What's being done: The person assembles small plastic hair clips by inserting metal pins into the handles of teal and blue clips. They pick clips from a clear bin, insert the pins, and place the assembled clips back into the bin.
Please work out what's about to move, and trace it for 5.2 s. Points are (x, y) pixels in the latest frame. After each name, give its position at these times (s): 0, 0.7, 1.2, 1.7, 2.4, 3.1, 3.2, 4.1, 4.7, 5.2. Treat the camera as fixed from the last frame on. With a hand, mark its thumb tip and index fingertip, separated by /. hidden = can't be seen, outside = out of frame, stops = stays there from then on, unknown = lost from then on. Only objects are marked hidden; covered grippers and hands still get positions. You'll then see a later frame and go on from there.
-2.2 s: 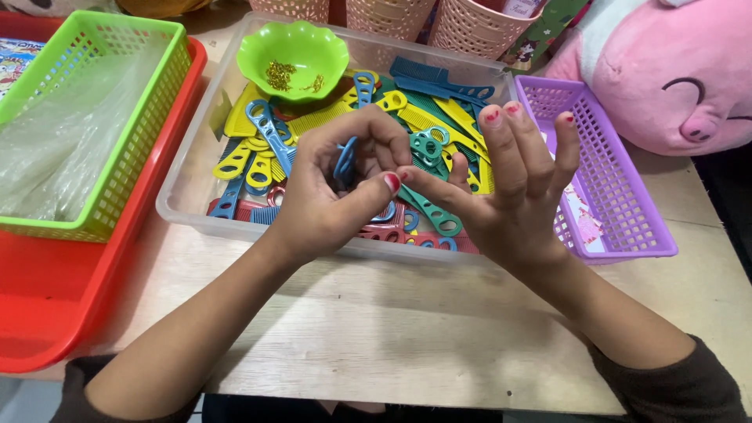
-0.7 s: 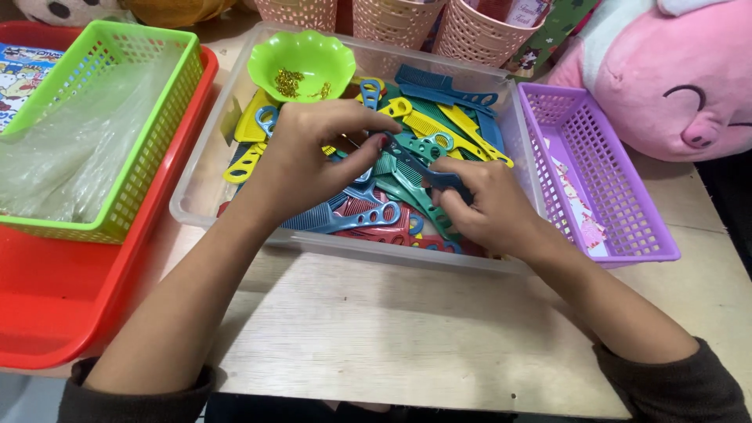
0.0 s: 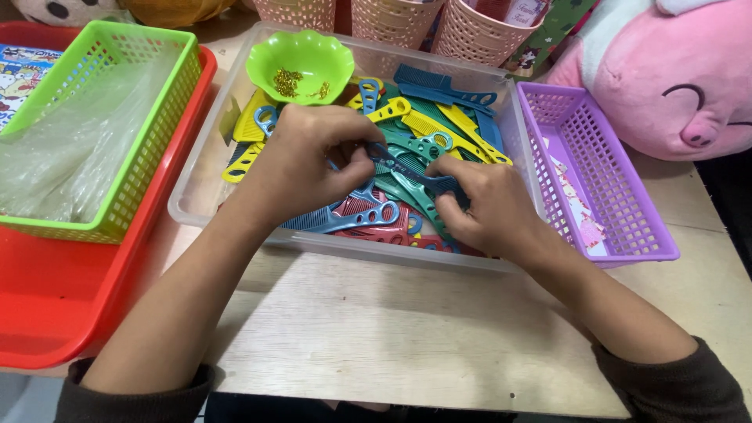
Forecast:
dark blue plastic comb: (423, 177) (423, 188) (440, 178) (434, 173) (422, 187) (423, 186) (430, 182) (428, 178) (424, 184) (439, 180)
left hand: (362, 154)/(382, 152) (374, 150)/(403, 148) (391, 133)/(393, 127) (382, 113)/(383, 118) (364, 132)/(363, 130) (356, 118)/(351, 133) (353, 98)/(355, 108) (374, 121)/(379, 118) (366, 130)/(363, 126) (377, 113)/(400, 109)
right hand: (446, 194)/(429, 177) (447, 207)/(426, 192) (460, 198)/(442, 184) (454, 197)/(441, 176) (444, 211)/(430, 192) (442, 205)/(431, 191) (452, 204)/(434, 186) (448, 202)/(436, 182) (442, 208)/(433, 187) (454, 199)/(441, 181)

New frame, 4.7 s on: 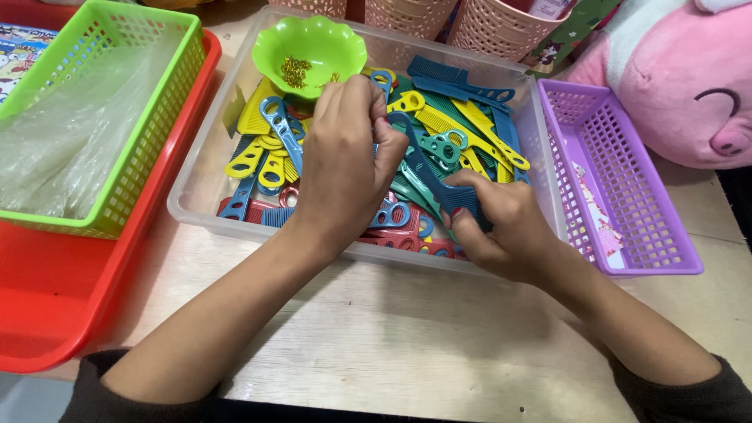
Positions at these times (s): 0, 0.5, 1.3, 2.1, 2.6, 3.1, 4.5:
dark blue plastic comb: (437, 186) (453, 182) (455, 236) (433, 198) (421, 204) (432, 191) (438, 218)
left hand: (379, 127)/(376, 122) (393, 110)/(418, 106) (459, 229)/(485, 231) (457, 192)/(440, 196) (447, 197)/(424, 206) (455, 193)/(477, 152) (466, 221)/(488, 183)
right hand: (455, 211)/(446, 188) (469, 203)/(456, 184) (523, 250)/(571, 257) (491, 181)/(494, 182) (475, 186)/(487, 188) (493, 180)/(503, 169) (520, 200)/(517, 210)

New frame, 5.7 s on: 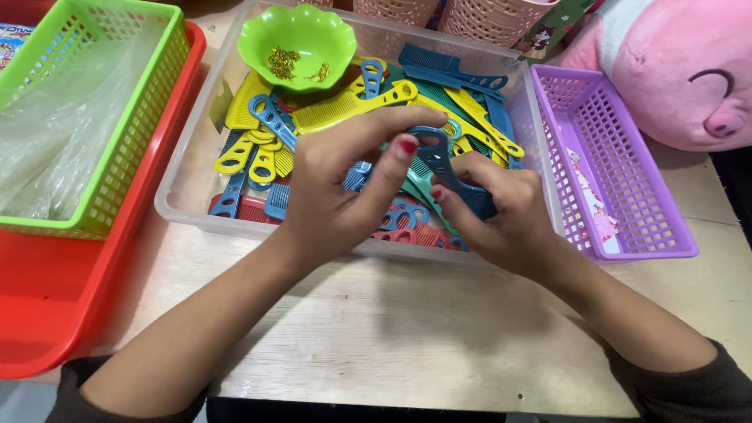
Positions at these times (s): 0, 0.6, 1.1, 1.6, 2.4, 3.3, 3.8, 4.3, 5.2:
dark blue plastic comb: (456, 183) (454, 189) (455, 183) (451, 186) (475, 181) (450, 178) (477, 212) (481, 183) (416, 202)
left hand: (411, 143)/(440, 122) (406, 138)/(409, 146) (406, 138)/(420, 121) (388, 108)/(387, 122) (375, 211)/(374, 205) (376, 140)/(384, 140) (408, 235)/(405, 236) (403, 144)/(435, 109) (453, 213)/(463, 175)
right hand: (437, 190)/(439, 181) (433, 201)/(446, 194) (449, 191)/(442, 190) (439, 210)/(437, 172) (494, 177)/(479, 146) (438, 213)/(465, 180) (447, 180)/(481, 189) (460, 185)/(478, 126) (484, 217)/(475, 206)

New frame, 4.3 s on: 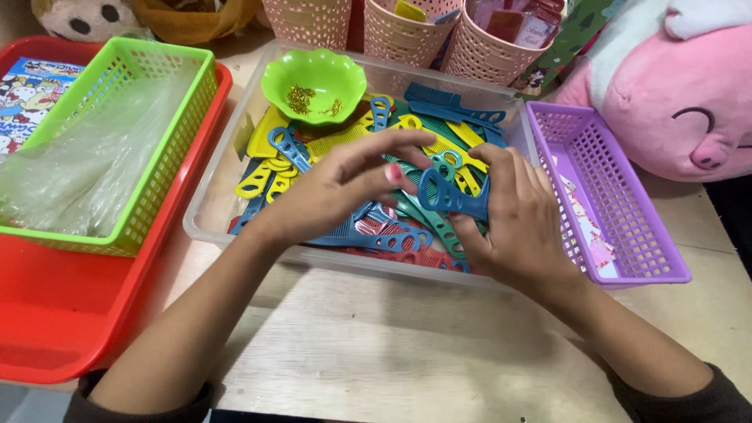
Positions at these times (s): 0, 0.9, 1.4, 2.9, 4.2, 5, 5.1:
dark blue plastic comb: (476, 206) (416, 221) (418, 230) (415, 242) (402, 222) (411, 226) (412, 222)
left hand: (404, 170)/(433, 140) (449, 232)/(457, 198) (453, 240)/(461, 209) (450, 258)/(452, 235) (426, 214)/(419, 213) (456, 238)/(439, 216) (453, 233)/(437, 217)
right hand: (456, 208)/(473, 155) (478, 236)/(469, 226) (479, 247)/(461, 230) (460, 259)/(473, 247) (706, 141)/(669, 143) (450, 222)/(470, 209) (451, 220)/(468, 208)

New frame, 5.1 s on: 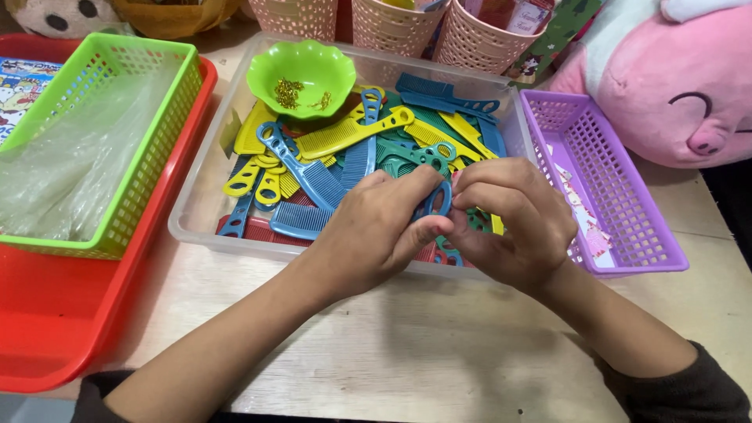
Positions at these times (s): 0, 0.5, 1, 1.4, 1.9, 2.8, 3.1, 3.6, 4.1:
dark blue plastic comb: (404, 216) (409, 219) (387, 217) (363, 199) (349, 213) (341, 205) (341, 209) (349, 210) (334, 203)
left hand: (446, 226)/(430, 210) (441, 209)/(427, 223) (409, 199)/(423, 224) (428, 215)/(408, 200) (425, 229)/(439, 203) (399, 211)/(406, 214) (376, 217)/(399, 217) (376, 202)/(405, 216) (287, 150)/(345, 161)
right hand: (444, 213)/(461, 201) (456, 194)/(468, 183) (461, 174)/(492, 193) (425, 204)/(456, 217) (469, 163)/(421, 199) (460, 174)/(401, 205) (450, 184)/(389, 205) (446, 181)/(403, 191) (403, 213)/(394, 153)

